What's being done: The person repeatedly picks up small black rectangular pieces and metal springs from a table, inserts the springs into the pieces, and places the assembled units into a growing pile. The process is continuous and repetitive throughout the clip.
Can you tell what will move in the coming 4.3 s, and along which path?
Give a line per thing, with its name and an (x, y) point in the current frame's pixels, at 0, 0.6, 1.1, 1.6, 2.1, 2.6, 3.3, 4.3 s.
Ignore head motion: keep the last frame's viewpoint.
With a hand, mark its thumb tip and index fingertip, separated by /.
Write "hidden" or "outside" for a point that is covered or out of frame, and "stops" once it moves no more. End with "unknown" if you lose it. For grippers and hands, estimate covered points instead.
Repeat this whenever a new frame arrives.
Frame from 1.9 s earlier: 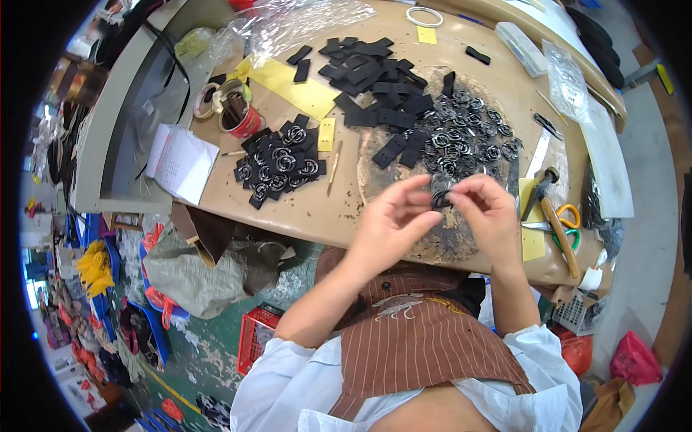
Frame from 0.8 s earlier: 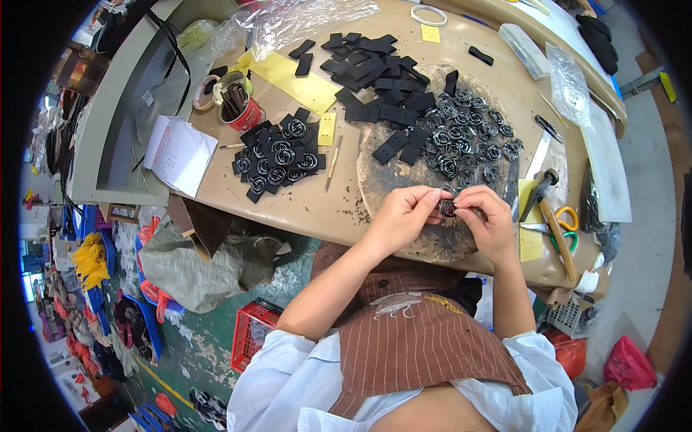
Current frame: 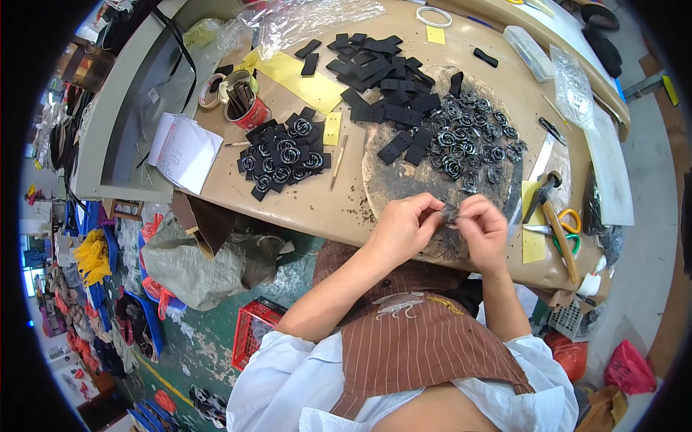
metal spiral rose ornament: (450, 215) (443, 210) (445, 243) (463, 228) (452, 235) (449, 232) (449, 229) (443, 241)
black rectangular strip: (395, 148) (395, 148) (395, 148) (407, 152) (440, 211) (443, 224) (450, 223) (441, 237)
left hand: (435, 214)/(440, 203) (434, 207)/(442, 200) (442, 232)/(446, 229) (405, 159)/(403, 151) (432, 215)/(441, 193) (434, 229)/(444, 211) (438, 240)/(448, 216) (425, 246)/(431, 231)
right hand: (465, 217)/(468, 213) (453, 230)/(459, 212) (454, 248)/(459, 238) (468, 236)/(478, 214) (455, 245)/(462, 230) (451, 240)/(458, 226) (451, 237)/(458, 214) (444, 242)/(450, 226)

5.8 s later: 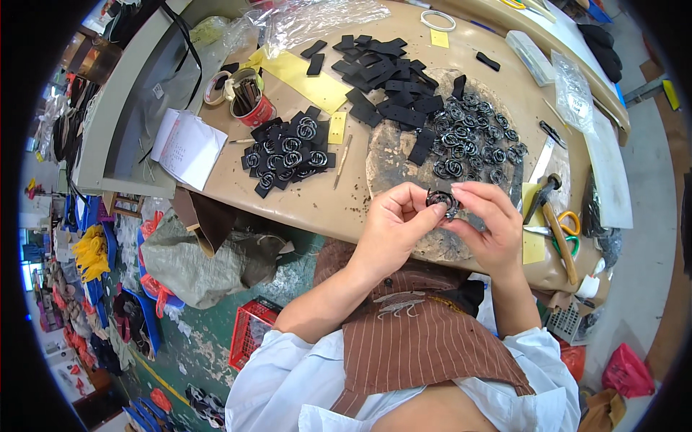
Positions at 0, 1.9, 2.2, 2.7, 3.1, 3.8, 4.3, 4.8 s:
metal spiral rose ornament: (441, 203) (473, 233) (477, 226) (473, 230) (466, 225) (456, 228) (452, 213) (458, 227)
black rectangular strip: (422, 147) (423, 140) (415, 170) (464, 202) (462, 212) (461, 218) (451, 212) (458, 224)
left hand: (440, 207)/(433, 211) (417, 144)/(406, 127) (429, 168)/(430, 168) (450, 215)/(454, 183) (450, 220)/(455, 194) (444, 231)/(452, 211) (443, 222)/(438, 185) (448, 232)/(448, 219)
right hand: (447, 224)/(457, 194) (482, 241)/(485, 215) (478, 236)/(484, 217) (478, 236)/(488, 223) (470, 231)/(478, 219) (465, 234)/(470, 221) (462, 219)/(461, 205) (460, 237)/(466, 222)

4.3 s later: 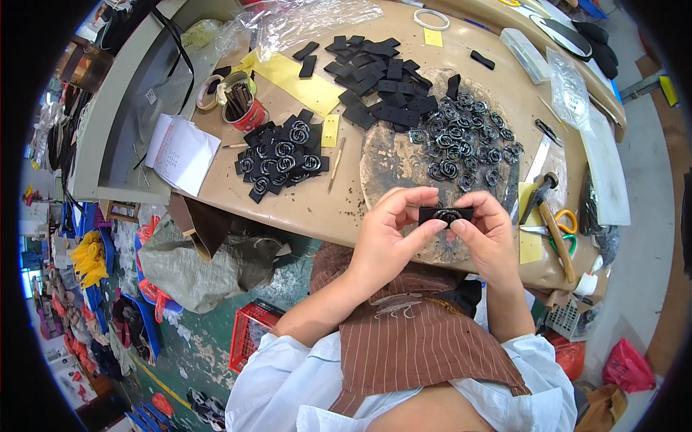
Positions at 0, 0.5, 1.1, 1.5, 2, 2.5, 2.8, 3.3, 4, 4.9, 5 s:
metal spiral rose ornament: (447, 216) (453, 230) (451, 280) (451, 283) (402, 208) hidden hidden hidden hidden hidden hidden
metal spiral rose ornament: (432, 208) (432, 208) (432, 208) (432, 208) (432, 208) (432, 211) (434, 222) (439, 236) (433, 259) (482, 236) (476, 231)
black rectangular strip: (446, 215) (453, 228) (451, 269) (452, 272) (400, 208) hidden hidden hidden hidden hidden hidden
bunch of black rectangular strips: (400, 110) (400, 110) (400, 110) (400, 110) (400, 110) (400, 110) (400, 110) (400, 110) (400, 110) (397, 111) (399, 127)
left hand: (438, 225)/(432, 188) (442, 236)/(443, 222) (437, 274)/(442, 244) (441, 290)/(444, 260) (382, 210)/(378, 199) (386, 195)/(378, 174) (429, 220)/(429, 208) (436, 230)/(437, 222) (429, 249)/(429, 200) (419, 130)/(419, 110) (417, 159)/(420, 133)
right hand: (457, 222)/(456, 208) (455, 240)/(461, 225) (459, 265)/(466, 268) (455, 272)/(471, 273) (444, 223)/(453, 200) (439, 223)/(439, 201) (437, 237)/(441, 206) (438, 252)/(450, 238) (448, 267)/(435, 242) (484, 241)/(487, 218) (476, 240)/(480, 216)

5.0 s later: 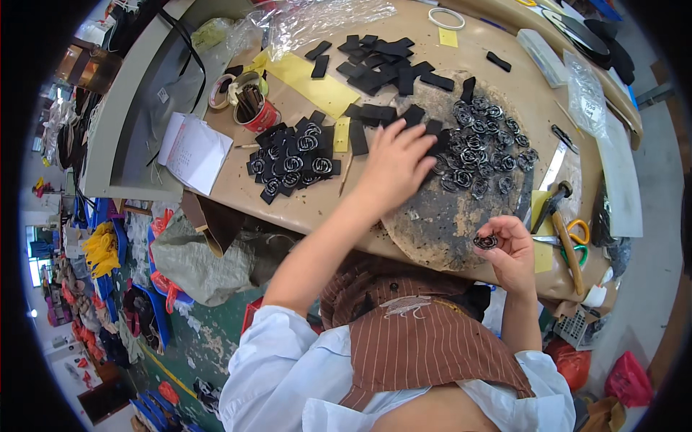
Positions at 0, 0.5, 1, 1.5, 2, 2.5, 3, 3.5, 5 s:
metal spiral rose ornament: (486, 241) (481, 239) (461, 252) (459, 251) (455, 242) (456, 233) (457, 223) (450, 226) (441, 253)
black rectangular strip: hidden (412, 193) (448, 215) (458, 225) (457, 230) (456, 229) (458, 220) (452, 221) (444, 252)
bunch of black rectangular strips: (411, 132) (408, 150) stops
left hand: (430, 163)/(433, 137) (398, 180)/(409, 157) (442, 212)/(452, 199) (446, 231)/(460, 212) (445, 241)/(458, 220) (447, 240)/(442, 200) (446, 228)/(449, 216) (438, 222)/(444, 212) (425, 250)/(414, 253)
right hand: (486, 250)/(491, 226) (484, 243)/(485, 222) (467, 260)/(480, 248) (465, 257)/(475, 246) (462, 253)/(468, 240) (464, 240)/(463, 220) (464, 229)/(464, 218) (462, 227)/(463, 213) (432, 265)/(430, 236)

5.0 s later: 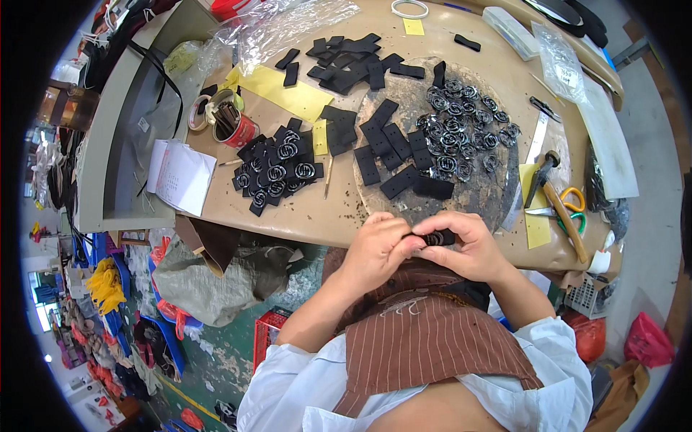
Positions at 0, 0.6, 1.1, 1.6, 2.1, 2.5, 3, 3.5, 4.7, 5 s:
metal spiral rose ornament: hidden hidden (445, 213) (451, 218) (449, 230) (443, 234) (432, 228) (436, 242) (443, 263) (467, 229)
metal spiral rose ornament: hidden hidden (424, 197) hidden hidden hidden hidden hidden (405, 212) (405, 212)
black rectangular strip: (400, 181) (400, 181) (400, 181) (400, 181) (400, 181) (400, 181) (400, 181) (400, 181) (400, 181) (414, 190)
left hand: (417, 238)/(407, 243) (351, 191)/(343, 186) (439, 205)/(440, 197) (445, 214)/(424, 180) (446, 223)/(432, 193) (439, 230)/(429, 196) (430, 228)/(420, 199) (432, 235)/(430, 199) (433, 246)/(434, 236) (398, 179)/(398, 164)
right hand: (426, 252)/(420, 223) (483, 155)/(485, 152) (457, 223)/(456, 207) (454, 231)/(458, 204) (451, 240)/(457, 227) (455, 247)/(454, 238) (438, 245)/(439, 234) (441, 247)/(441, 245) (451, 274)/(454, 258) (472, 236)/(475, 207)

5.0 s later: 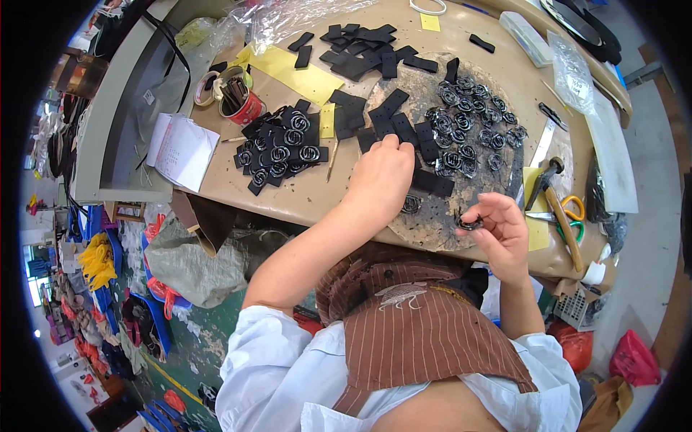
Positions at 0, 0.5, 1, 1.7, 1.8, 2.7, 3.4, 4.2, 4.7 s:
metal spiral rose ornament: (469, 224) (456, 229) (455, 224) (444, 219) (443, 212) (444, 204) (446, 205) (441, 254) (368, 204)
black rectangular strip: (418, 179) (446, 200) (449, 212) (442, 216) (443, 209) (444, 200) (450, 207) (445, 254) (371, 204)
left hand: (403, 169)/(404, 154) (434, 205)/(441, 188) (436, 222)/(444, 199) (437, 226)/(431, 189) (435, 220)/(428, 189) (436, 210)/(436, 199) (417, 188)/(436, 195) (425, 258)/(413, 260) (347, 206)/(349, 201)
right hand: (474, 232)/(480, 203) (461, 237)/(472, 224) (457, 233)/(465, 218) (453, 219)/(449, 204) (454, 215)/(451, 200) (457, 200)/(453, 189) (432, 229)/(441, 189) (428, 271)/(430, 247) (432, 215)/(435, 187)

